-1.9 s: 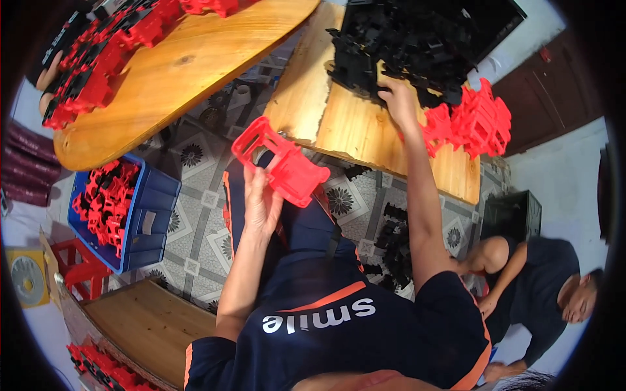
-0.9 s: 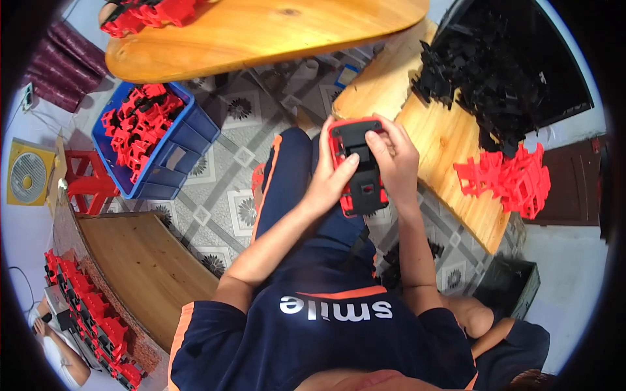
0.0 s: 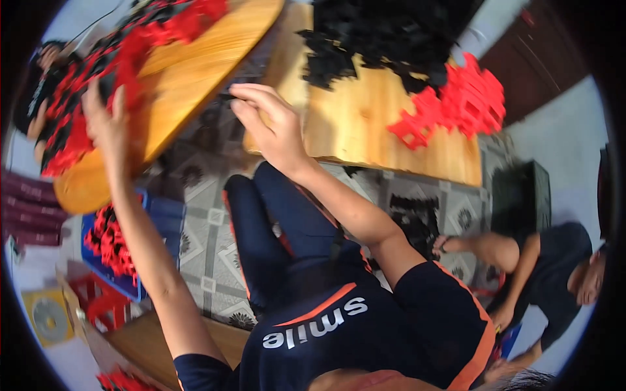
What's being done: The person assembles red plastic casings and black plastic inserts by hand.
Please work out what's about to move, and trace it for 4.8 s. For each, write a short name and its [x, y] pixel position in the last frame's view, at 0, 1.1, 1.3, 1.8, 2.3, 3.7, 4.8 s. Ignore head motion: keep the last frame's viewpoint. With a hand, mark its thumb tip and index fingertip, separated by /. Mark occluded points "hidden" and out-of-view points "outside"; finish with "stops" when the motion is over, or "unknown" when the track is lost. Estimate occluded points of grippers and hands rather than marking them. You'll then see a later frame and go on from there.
red plastic casing: [416, 122] [416, 122] [416, 122] [416, 122] [416, 122] [277, 189] [230, 168]
black plastic insert: hidden [357, 65] [356, 72] [361, 149] [445, 171] [286, 175] [231, 172]
left hand: [122, 85]/[97, 78] [334, 91]/[312, 73] [342, 91]/[296, 71] [353, 177]/[344, 124] [407, 130]/[386, 107] [250, 175]/[256, 154] [210, 161]/[200, 138]
right hand: [243, 103]/[244, 89] [359, 72]/[356, 61] [373, 78]/[374, 70] [366, 168]/[363, 147] [443, 191]/[452, 179] [323, 184]/[302, 172] [272, 190]/[269, 123]

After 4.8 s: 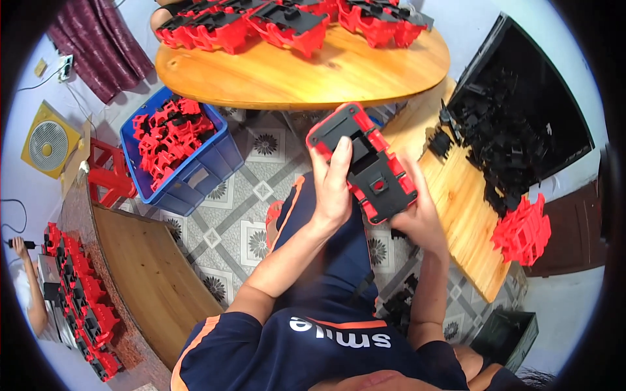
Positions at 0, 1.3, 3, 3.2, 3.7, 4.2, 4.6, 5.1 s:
red plastic casing: [362, 161] [365, 37] hidden hidden hidden hidden hidden hidden
black plastic insert: [364, 164] [358, 17] hidden hidden hidden hidden hidden hidden
black plastic insert: [440, 144] [440, 144] [440, 144] [440, 144] [440, 144] [412, 164] [358, 190] [355, 202]
red plastic casing: hidden hidden [521, 248] [545, 261] [348, 250] [337, 190] [341, 197] [351, 202]
stack of red plastic casings: [522, 231] [522, 231] [483, 218] stops
left hand: [356, 145]/[343, 121] [415, 169]/[416, 137] [469, 175]/[442, 137] [471, 183]/[449, 145] [337, 224]/[374, 222] [321, 183]/[317, 159] [341, 195]/[314, 159] [349, 195]/[324, 158]
right hand: [384, 199]/[403, 150] [434, 179]/[444, 164] [519, 261]/[517, 269] [523, 286]/[527, 289] [413, 196]/[413, 179] [420, 156]/[419, 149] [364, 207]/[378, 202] [362, 195]/[378, 185]

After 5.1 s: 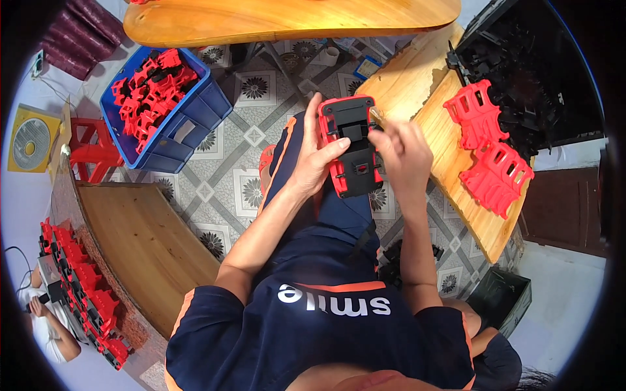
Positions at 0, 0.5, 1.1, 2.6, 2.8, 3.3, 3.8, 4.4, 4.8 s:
black plastic insert: [354, 147] [267, 115] outside outside outside hidden hidden hidden hidden
red plastic casing: [349, 147] [279, 110] outside outside outside hidden hidden hidden hidden
red plastic casing: [474, 113] [474, 113] [474, 113] [416, 98] [391, 104] [385, 125] [375, 141] [337, 122] [118, 63]
black plastic insert: [454, 61] [454, 61] [454, 61] [439, 57] [437, 59] [416, 129] [390, 135] [341, 124] [146, 48]
left hand: [347, 138]/[316, 97] [255, 99]/[217, 67] outside/[152, 5] [383, 81]/[377, 71] [346, 89]/[369, 86] [356, 94]/[369, 100] [359, 99]/[368, 94] [309, 98]/[301, 76] [127, 52]/[115, 60]
right hand: [362, 138]/[380, 127] [307, 149]/[309, 81] [372, 149]/[381, 130] [457, 66]/[456, 54] [444, 67]/[441, 53] [445, 149]/[437, 131] [405, 166]/[405, 148] [369, 152]/[373, 92] [320, 156]/[328, 65]

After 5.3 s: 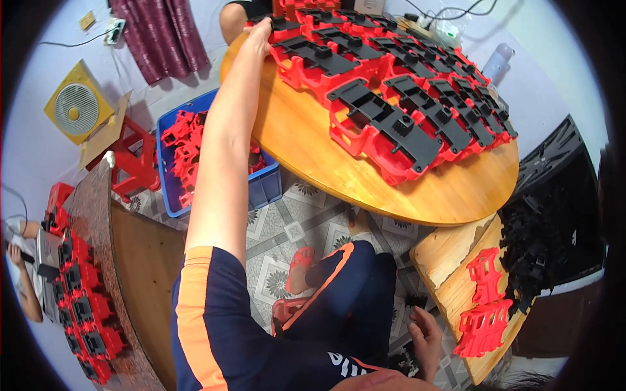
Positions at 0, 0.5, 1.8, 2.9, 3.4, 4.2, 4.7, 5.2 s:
red plastic casing: [484, 274] [484, 274] [423, 281] [405, 285] [406, 288] [404, 274] [399, 280] [404, 291]
black plastic insert: hidden hidden [525, 277] [450, 279] [460, 270] [455, 277] [424, 289] [410, 300]
left hand: [272, 18]/[249, 27] [211, 64]/[210, 48] [429, 273]/[429, 260] [402, 276]/[395, 261] [402, 280]/[400, 267] [397, 273]/[387, 248] [399, 279]/[391, 247] [413, 294]/[397, 251]
right hand: [410, 327]/[417, 310] [454, 303]/[468, 296] [530, 274]/[536, 266] [448, 287]/[453, 269] [467, 265]/[470, 257] [461, 291]/[468, 280] [424, 307]/[437, 301] [419, 300]/[436, 293]

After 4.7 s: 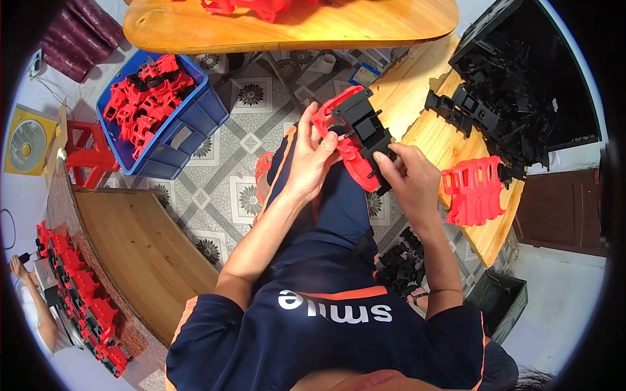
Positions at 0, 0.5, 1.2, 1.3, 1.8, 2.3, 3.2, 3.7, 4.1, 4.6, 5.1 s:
red plastic casing: [344, 142] [354, 153] [283, 128] [258, 130] [133, 5] hidden hidden hidden hidden hidden hidden
black plastic insert: [367, 135] [356, 153] [288, 130] [257, 133] outside hidden hidden hidden hidden hidden hidden
red plastic casing: hidden hidden hidden hidden hidden hidden [497, 178] [389, 154] [393, 141] [366, 147] [375, 152]
black plastic insert: [476, 109] [476, 109] [476, 109] [476, 109] [476, 109] [476, 109] [476, 109] [469, 105] [466, 132] [392, 149] [381, 152]
stack of red plastic casings: [473, 191] [473, 191] [473, 191] [473, 191] [473, 191] [473, 191] [473, 155] [462, 169] stops
left hand: [331, 130]/[315, 104] [351, 140]/[323, 106] [263, 116]/[256, 94] [287, 165]/[225, 111] outside outside [490, 223]/[486, 137] [373, 140]/[370, 125] [387, 139]/[357, 105] [370, 144]/[335, 103] [377, 149]/[343, 106]
right hand: [377, 158]/[391, 148] [367, 150]/[385, 139] [321, 143]/[316, 110] [297, 153]/[297, 109] [336, 206]/[326, 180] [391, 204]/[408, 189] [483, 218]/[494, 219] [479, 117]/[477, 110] [469, 159]/[474, 146] [394, 181]/[404, 159] [388, 172]/[405, 143]

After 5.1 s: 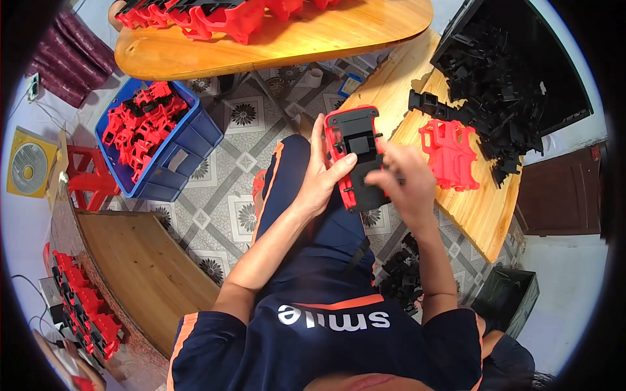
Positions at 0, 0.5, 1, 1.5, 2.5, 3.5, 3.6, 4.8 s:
red plastic casing: [354, 159] [237, 146] [162, 31] hidden hidden hidden hidden hidden
black plastic insert: [359, 158] [247, 147] [151, 18] hidden hidden hidden hidden hidden
red plastic casing: [448, 150] [448, 150] [448, 150] [449, 149] [344, 168] [327, 152] [328, 152] [318, 152]
black plastic insert: [431, 106] [431, 106] [431, 106] [431, 106] [415, 90] [407, 127] [405, 126] [332, 140]
left hand: [354, 156]/[321, 118] [204, 142]/[186, 119] [124, 26]/[130, 23] [384, 144]/[391, 106] [315, 159]/[330, 144] [306, 149]/[310, 139] [306, 148]/[310, 138] [302, 145]/[284, 123]
right hand: [367, 177]/[381, 146] [297, 205]/[292, 129] [345, 201]/[341, 184] [464, 179]/[477, 177] [421, 98]/[419, 80] [414, 124]/[403, 109] [412, 122]/[400, 107] [342, 163]/[364, 161]

